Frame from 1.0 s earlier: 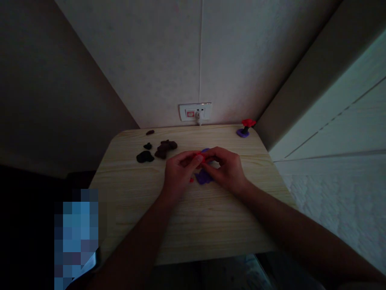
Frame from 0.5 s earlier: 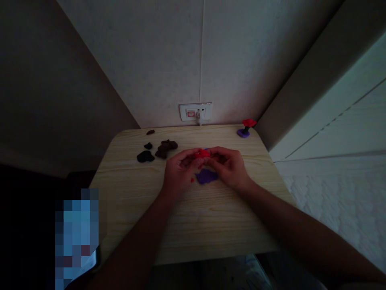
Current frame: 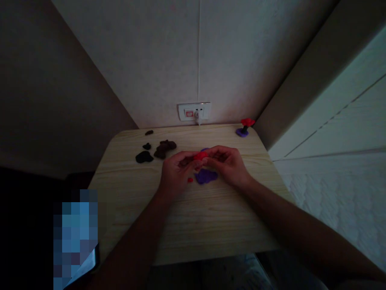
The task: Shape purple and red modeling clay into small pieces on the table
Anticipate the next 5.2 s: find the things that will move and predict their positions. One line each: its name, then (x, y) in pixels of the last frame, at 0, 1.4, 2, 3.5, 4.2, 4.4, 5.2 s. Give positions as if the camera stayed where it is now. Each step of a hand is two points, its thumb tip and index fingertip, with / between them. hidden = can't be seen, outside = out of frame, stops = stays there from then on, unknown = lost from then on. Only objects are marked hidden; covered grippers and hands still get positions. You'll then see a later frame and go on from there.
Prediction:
right hand: (202, 162)/(203, 155) (201, 158)/(200, 160) (205, 154)/(204, 148) (201, 159)/(201, 169) (205, 153)/(201, 151) (207, 149)/(210, 145) (207, 148)/(206, 152)

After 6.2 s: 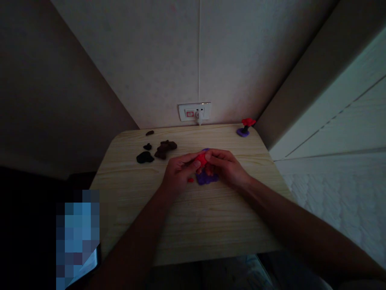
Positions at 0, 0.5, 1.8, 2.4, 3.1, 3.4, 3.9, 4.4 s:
left hand: (203, 161)/(207, 154) (206, 160)/(203, 154) (206, 163)/(202, 154) (200, 158)/(200, 154) (203, 159)/(202, 152) (203, 160)/(201, 154) (202, 157)/(200, 151) (204, 161)/(201, 147)
right hand: (204, 156)/(204, 163) (205, 154)/(208, 154) (201, 162)/(202, 162) (199, 164)/(200, 165) (203, 159)/(205, 156) (203, 157)/(203, 158) (200, 163)/(198, 155) (200, 165)/(198, 164)

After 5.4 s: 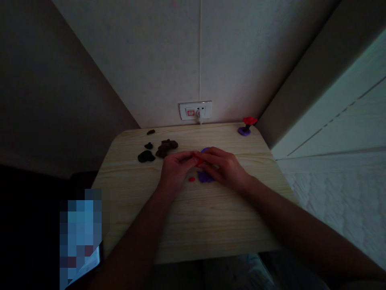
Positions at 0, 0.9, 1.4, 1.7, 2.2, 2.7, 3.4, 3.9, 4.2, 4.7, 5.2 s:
left hand: (201, 158)/(200, 153) (204, 165)/(195, 146) (205, 158)/(198, 149) (203, 158)/(200, 153) (202, 158)/(198, 154) (199, 156)/(194, 152) (200, 160)/(192, 152) (202, 156)/(199, 150) (200, 154)/(198, 149) (202, 154)/(202, 151) (206, 159)/(204, 149)
right hand: (201, 166)/(192, 154) (198, 170)/(194, 165) (201, 162)/(200, 160) (200, 161)/(197, 158) (200, 165)/(201, 155) (199, 163)/(196, 155) (201, 162)/(196, 159) (198, 164)/(195, 160) (199, 164)/(196, 153) (204, 160)/(199, 157) (200, 161)/(203, 165)

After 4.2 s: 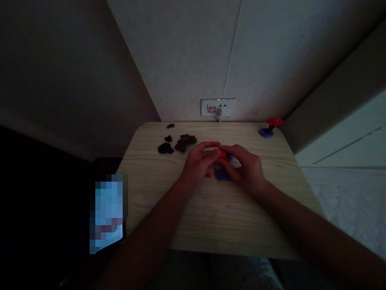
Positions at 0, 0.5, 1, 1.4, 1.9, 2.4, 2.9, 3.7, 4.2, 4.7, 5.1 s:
large red clay piece: (222, 154) (223, 151) (222, 153) (221, 152) (220, 153) (220, 154) (218, 151) (222, 153) (222, 154) (222, 153) (206, 138)
left hand: (223, 151)/(219, 145) (224, 151)/(222, 148) (228, 156)/(225, 146) (225, 155)/(225, 149) (221, 154)/(226, 151) (222, 151)/(226, 157) (220, 150)/(221, 148) (222, 154)/(220, 148) (224, 155)/(222, 151) (225, 154)/(221, 150) (208, 140)/(206, 136)
right hand: (219, 161)/(217, 149) (223, 157)/(219, 154) (222, 157)/(223, 162) (225, 154)/(223, 163) (219, 160)/(222, 149) (222, 158)/(215, 153) (220, 156)/(215, 151) (222, 158)/(219, 154) (221, 158)/(221, 158) (227, 151)/(226, 155) (225, 153)/(224, 146)

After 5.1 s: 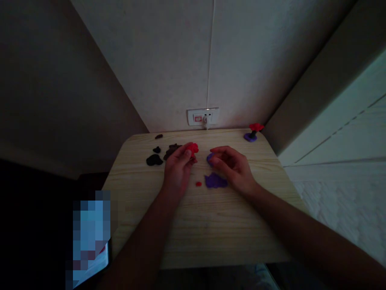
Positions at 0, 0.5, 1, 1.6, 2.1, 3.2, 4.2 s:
large red clay piece: (192, 148) (188, 148) (205, 157) (202, 158) (199, 159) (206, 163) (205, 169)
left hand: (194, 150)/(193, 145) (187, 147)/(188, 146) (208, 158)/(209, 154) (207, 158)/(209, 159) (202, 153)/(202, 163) (207, 158)/(203, 161) (208, 164)/(204, 170)
right hand: (211, 161)/(210, 154) (198, 185)/(197, 186) (209, 163)/(209, 162) (210, 164)/(206, 156) (209, 163)/(205, 155) (206, 166)/(206, 164) (203, 176)/(206, 173)

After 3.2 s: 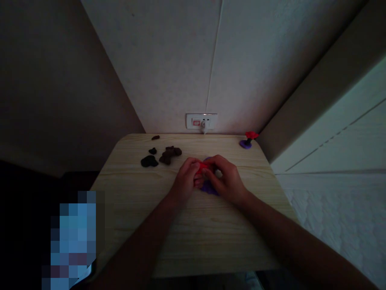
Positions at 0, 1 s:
left hand: (205, 163)/(200, 165) (205, 168)/(201, 174)
right hand: (203, 170)/(203, 168) (199, 180)/(202, 177)

